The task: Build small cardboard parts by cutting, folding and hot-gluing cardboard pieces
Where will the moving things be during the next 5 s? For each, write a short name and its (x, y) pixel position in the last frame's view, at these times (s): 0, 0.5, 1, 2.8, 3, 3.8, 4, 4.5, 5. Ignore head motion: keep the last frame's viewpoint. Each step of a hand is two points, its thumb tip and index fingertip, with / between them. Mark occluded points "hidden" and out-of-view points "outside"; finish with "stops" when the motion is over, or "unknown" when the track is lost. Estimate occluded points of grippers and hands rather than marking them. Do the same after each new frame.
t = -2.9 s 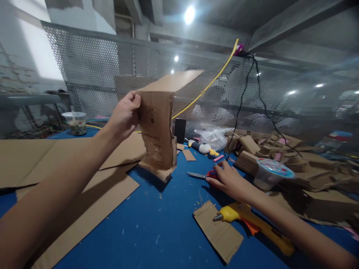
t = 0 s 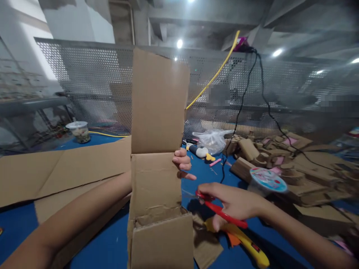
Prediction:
folded and glued cardboard assembly: (158, 198) (164, 196) (170, 194) (173, 195) (173, 196) (171, 200) (171, 199) (169, 199) (191, 188)
red-handled scissors: (212, 206) (209, 211) (208, 214) (215, 227) (216, 231) (216, 232) (217, 228) (212, 227) (222, 225)
right hand: (204, 230)/(209, 203) (195, 214)/(211, 217) (196, 213)/(208, 224) (197, 229)/(215, 236) (199, 233)/(218, 239) (197, 231)/(220, 239) (198, 236)/(216, 239) (194, 230)/(215, 238) (207, 216)/(217, 234)

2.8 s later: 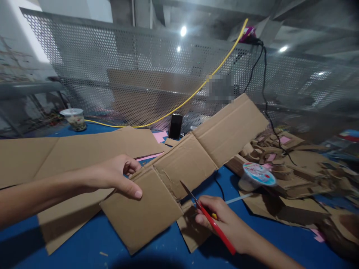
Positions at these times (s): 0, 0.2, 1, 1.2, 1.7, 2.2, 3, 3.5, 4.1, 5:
folded and glued cardboard assembly: (168, 183) (168, 184) (167, 187) (166, 187) (165, 187) (186, 178) (191, 163) (179, 156) stops
red-handled scissors: (206, 214) (207, 217) (207, 217) (208, 214) (203, 213) (213, 212) (213, 208) (201, 196) (196, 188) (196, 188)
right hand: (190, 214)/(206, 221) (191, 217)/(208, 224) (189, 216)/(210, 224) (189, 220)/(206, 223) (187, 216)/(205, 223) (199, 203)/(207, 219) (197, 200)/(193, 196) (187, 182)/(198, 201) (181, 179)/(190, 193) (181, 177)/(190, 192)

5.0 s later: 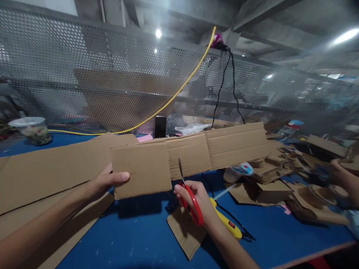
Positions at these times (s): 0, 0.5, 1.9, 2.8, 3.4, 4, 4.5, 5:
folded and glued cardboard assembly: (165, 163) (165, 165) (170, 156) (158, 139) (158, 140) (170, 161) (183, 166) (182, 156)
red-handled scissors: (187, 193) (187, 194) (186, 187) (168, 171) (169, 173) (180, 178) (218, 165) (243, 173)
right hand: (172, 184)/(182, 198) (171, 187)/(183, 200) (176, 178)/(182, 194) (161, 164)/(165, 180) (162, 165)/(168, 182) (172, 165)/(175, 185) (200, 162)/(207, 172) (225, 171)/(226, 177)

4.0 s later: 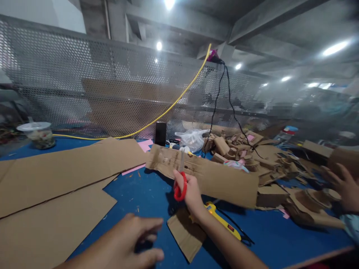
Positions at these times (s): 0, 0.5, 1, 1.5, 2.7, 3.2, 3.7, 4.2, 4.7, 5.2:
folded and glued cardboard assembly: (171, 163) (183, 168) (182, 158) (139, 133) (118, 123) (125, 123) (137, 128) (133, 124) stops
red-handled scissors: (181, 179) (215, 167) (238, 173) (211, 194) (165, 170) (166, 164) stops
left hand: (165, 244)/(167, 219) (162, 151)/(158, 145) (158, 142)/(151, 139) (109, 127)/(88, 116) (105, 124)/(78, 114) (109, 125)/(84, 116) (116, 131)/(96, 122) (112, 127)/(89, 119) stops
right hand: (173, 167)/(176, 186) (199, 164)/(206, 173) (221, 171)/(223, 178) (212, 212)/(192, 195) (152, 159)/(157, 176) (152, 157)/(161, 173) (156, 151)/(162, 167) (154, 152)/(158, 169) (154, 155)/(158, 170) (155, 153)/(161, 171)

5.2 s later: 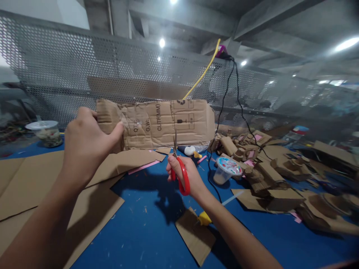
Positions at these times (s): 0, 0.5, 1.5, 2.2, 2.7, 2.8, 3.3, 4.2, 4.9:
folded and glued cardboard assembly: (146, 125) (147, 125) (150, 129) (150, 129) (165, 118) (158, 122) (138, 142) (155, 159) (152, 185)
red-handled scissors: (179, 166) (178, 165) (181, 161) (181, 160) (185, 153) (175, 156) (159, 165) (191, 159) (187, 173)
flat cardboard offcut strip: hidden hidden hidden hidden hidden hidden (178, 133) (181, 164) (181, 164)
left hand: (120, 127)/(97, 118) (120, 127)/(98, 118) (125, 132)/(107, 123) (126, 134)/(108, 124) (148, 143)/(142, 153) (181, 178)/(174, 164) (172, 169)/(168, 171) (145, 141)/(143, 145) unknown
right hand: (166, 155)/(170, 172) (163, 157)/(173, 174) (168, 154)/(179, 169) (169, 156)/(177, 168) (175, 142)/(177, 158) (167, 146)/(169, 162) (149, 162)/(154, 174) (182, 160)/(192, 165) (184, 171)/(183, 163)

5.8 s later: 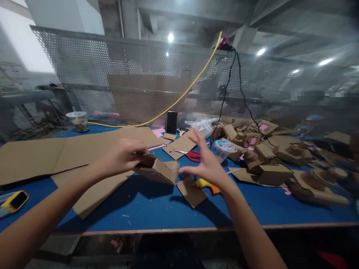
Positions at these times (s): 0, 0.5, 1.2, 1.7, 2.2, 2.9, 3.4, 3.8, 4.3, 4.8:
folded and glued cardboard assembly: (157, 169) (150, 175) (148, 171) (143, 180) (143, 183) (148, 181) (148, 176) (157, 185) stops
left hand: (149, 158)/(149, 163) (127, 184)/(140, 182) (125, 194)/(134, 183) (137, 201)/(144, 200) (143, 203)/(148, 203) (161, 202)/(167, 199) (113, 208)/(112, 189) (146, 189)/(140, 167) (147, 190)/(141, 177) (155, 195)/(152, 181)
right hand: (177, 167)/(191, 128) (159, 191)/(154, 178) (159, 195)/(167, 170) (164, 199)/(161, 179) (175, 201)/(165, 179) (166, 206)/(163, 185) (160, 196)/(146, 188) (183, 180)/(182, 178) (185, 184)/(180, 181) (185, 186)/(180, 183)

